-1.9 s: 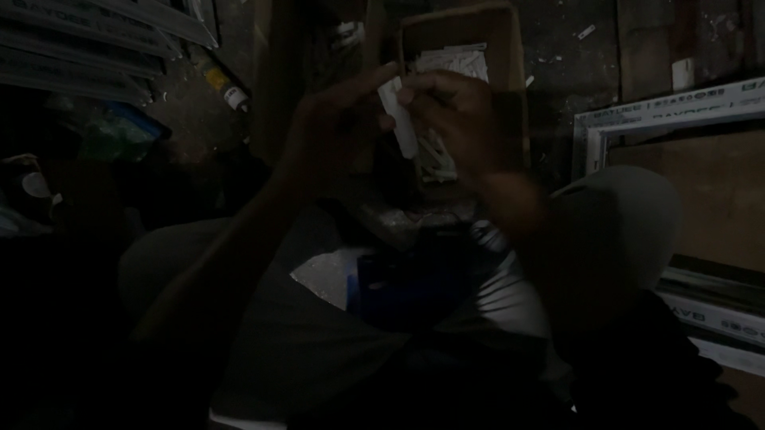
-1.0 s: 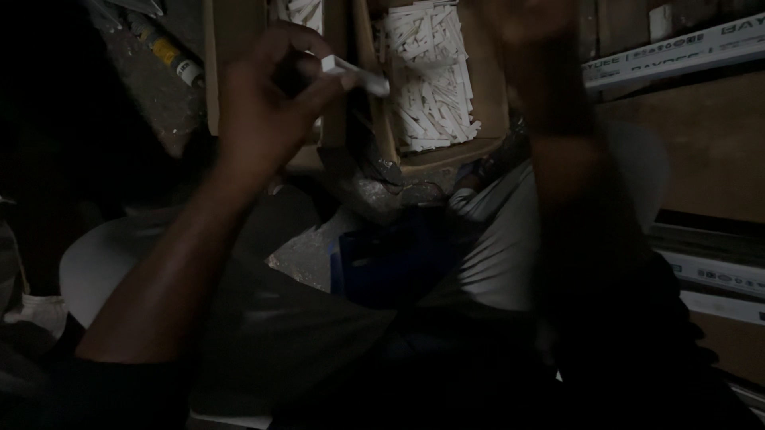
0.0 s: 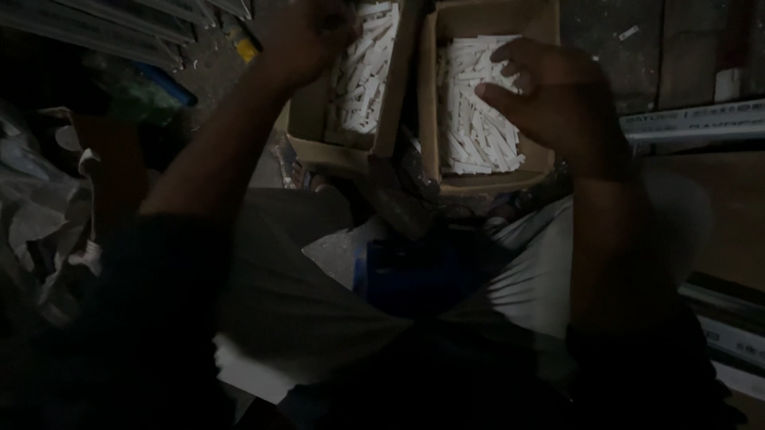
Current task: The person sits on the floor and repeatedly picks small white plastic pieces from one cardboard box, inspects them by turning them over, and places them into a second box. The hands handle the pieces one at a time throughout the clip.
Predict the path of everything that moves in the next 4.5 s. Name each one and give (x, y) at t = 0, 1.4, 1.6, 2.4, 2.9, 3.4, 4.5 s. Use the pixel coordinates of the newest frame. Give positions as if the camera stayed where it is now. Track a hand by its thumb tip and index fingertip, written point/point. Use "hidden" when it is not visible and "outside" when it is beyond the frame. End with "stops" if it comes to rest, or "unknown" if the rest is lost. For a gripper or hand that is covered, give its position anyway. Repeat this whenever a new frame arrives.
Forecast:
white plastic piece: hidden hidden hidden (404, 41) (409, 44) (419, 50) (411, 82)
left hand: (362, 19)/(359, 8) (369, 60)/(363, 61) (375, 57)/(371, 56) (373, 50)/(353, 5) (375, 60)/(369, 18) (385, 68)/(378, 32) (393, 69)/(400, 28)
right hand: (482, 93)/(504, 59) (445, 125)/(455, 96) (444, 107)/(453, 87) (437, 69)/(434, 48) (445, 66)/(442, 41) (438, 69)/(452, 34) (436, 90)/(436, 35)

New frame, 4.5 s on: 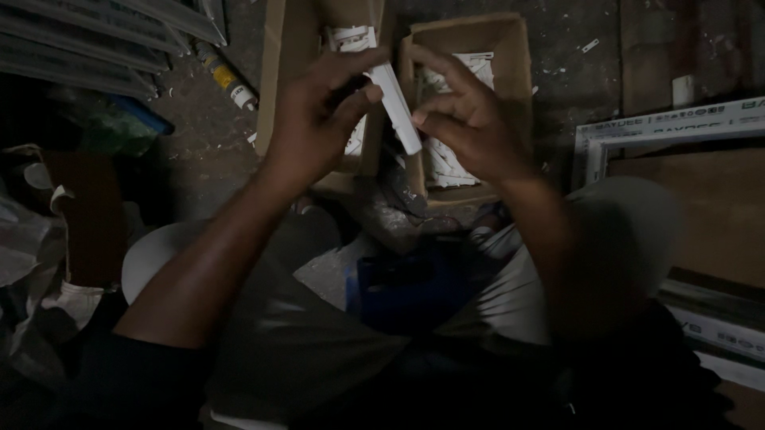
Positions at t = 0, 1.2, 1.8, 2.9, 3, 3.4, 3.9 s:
white plastic piece: (396, 107) (418, 119) (423, 123) hidden hidden hidden hidden
left hand: (377, 96)/(382, 57) (393, 128)/(391, 108) (399, 126)/(394, 107) (363, 133)/(355, 126) (362, 136)/(354, 129) (345, 123)/(340, 112) (345, 107)/(344, 87)
right hand: (421, 114)/(417, 62) (530, 29)/(539, 8) (407, 141)/(410, 115) (441, 119)/(451, 81) (433, 123)/(442, 84) (432, 114)/(443, 77) (414, 109)/(416, 63)

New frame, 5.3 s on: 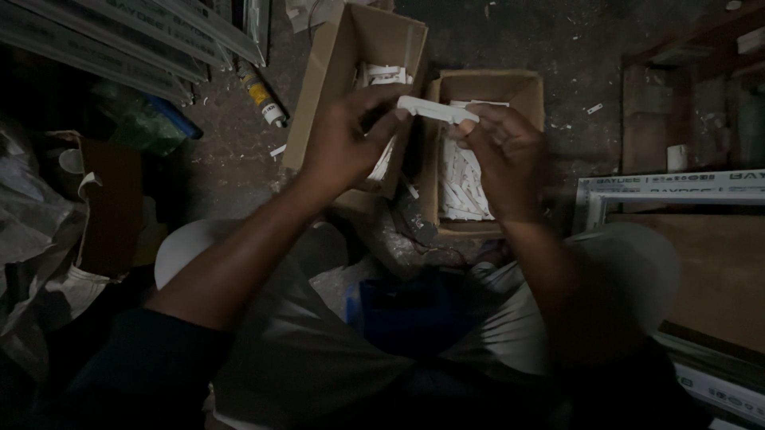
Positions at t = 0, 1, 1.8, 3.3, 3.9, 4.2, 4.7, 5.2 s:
white plastic piece: (438, 111) (438, 115) (433, 111) (415, 119) (420, 121) (418, 120) (422, 121) (424, 115)
left hand: (407, 119)/(405, 92) (420, 121)/(418, 83) (421, 113)/(415, 73) (406, 117)/(406, 85) (416, 120)/(413, 87) (416, 120)/(411, 83) (416, 123)/(411, 90) (411, 115)/(406, 85)
right hand: (465, 123)/(466, 110) (448, 135)/(456, 108) (449, 136)/(453, 120) (428, 154)/(425, 141) (428, 155)/(425, 135) (426, 157)/(428, 128) (435, 151)/(437, 122) (442, 144)/(442, 119)

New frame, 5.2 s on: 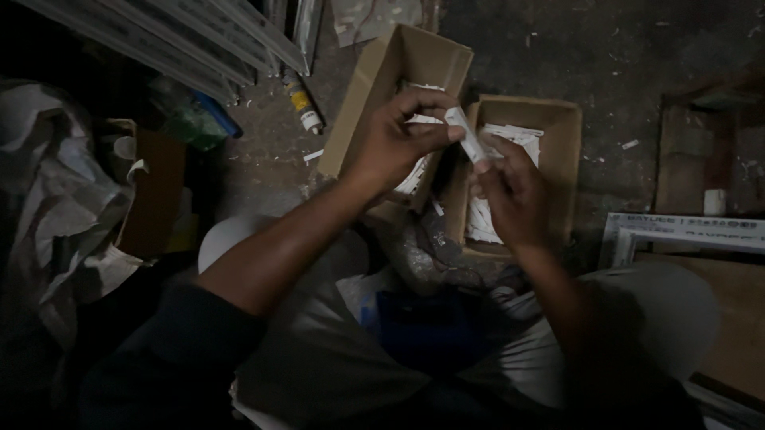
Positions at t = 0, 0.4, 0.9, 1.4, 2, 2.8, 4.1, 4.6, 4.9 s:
white plastic piece: (466, 135) (465, 151) (466, 161) (461, 158) (463, 168) hidden hidden hidden hidden
left hand: (454, 133)/(452, 103) (458, 141)/(460, 112) (462, 176)/(474, 151) (452, 162)/(435, 143) (451, 164)/(440, 147) (438, 132)/(430, 94) (427, 168)/(421, 115) (389, 165)/(374, 116) (411, 162)/(404, 113)
right hand: (482, 165)/(483, 140) (479, 172)/(470, 172) (480, 166)/(481, 160) (568, 131)/(567, 122) (513, 161)/(510, 149) (507, 163)/(521, 153) (518, 179)/(537, 162) (516, 179)/(534, 160) (512, 185)/(529, 162)

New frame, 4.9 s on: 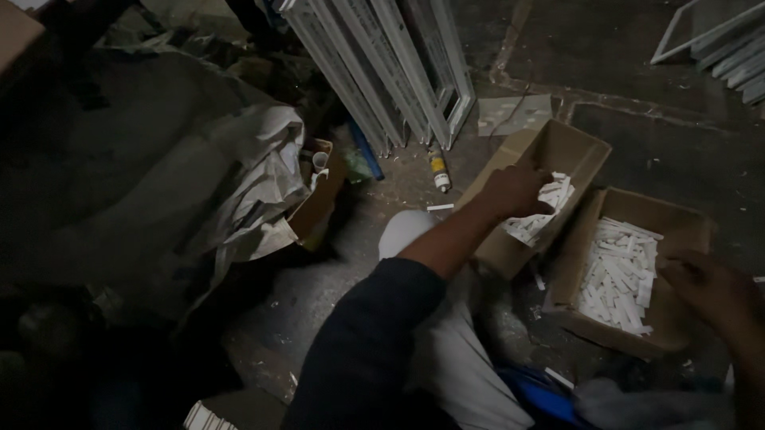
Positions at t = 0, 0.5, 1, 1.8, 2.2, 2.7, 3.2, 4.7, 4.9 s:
white plastic piece: hidden hidden hidden hidden hidden hidden (606, 192) (571, 208) (582, 237)
left hand: (553, 217)/(553, 180) (560, 205)/(555, 173) (500, 221)/(503, 201) (544, 210)/(536, 200) (548, 192)/(543, 188) (543, 177)/(539, 176) (577, 214)/(570, 206) (541, 216)/(539, 211) (547, 237)/(547, 227)
right hand: (647, 257)/(663, 245) (652, 279)/(662, 271) (665, 256)/(678, 247) (626, 311)/(617, 281) (607, 329)/(605, 286) (606, 309)/(601, 277) (629, 224)/(610, 235) (659, 238)/(667, 245) (618, 248)/(611, 240)

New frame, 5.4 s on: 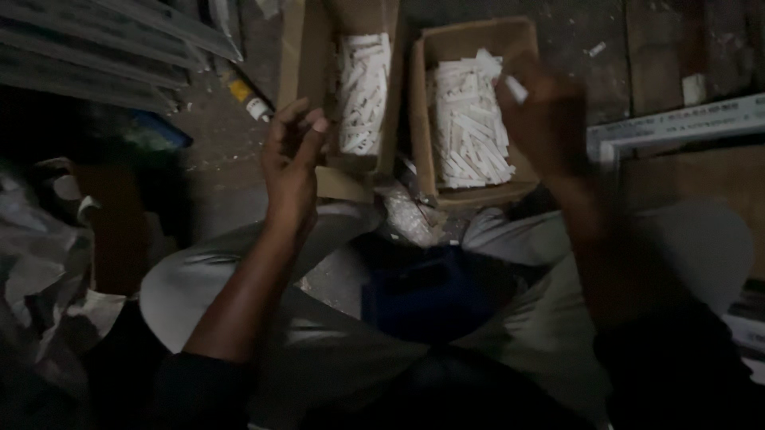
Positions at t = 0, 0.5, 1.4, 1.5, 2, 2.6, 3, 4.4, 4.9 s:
white plastic piece: hidden hidden hidden hidden hidden (400, 162) (391, 145) (408, 142) (407, 144)
left hand: (323, 126)/(308, 103) (337, 139)/(336, 121) (351, 52)/(341, 21) (351, 53)/(345, 21) (381, 128)/(372, 46) (416, 205)/(386, 113) (379, 160)/(367, 122) (405, 185)/(399, 148) (389, 178)/(392, 160)
right hand: (477, 112)/(479, 94) (441, 168)/(439, 140) (431, 273)/(416, 249) (430, 267)/(415, 244) (449, 174)/(450, 160) (415, 172)/(419, 177) (412, 168)/(424, 168) (409, 164)/(404, 164) (408, 167)/(401, 165)

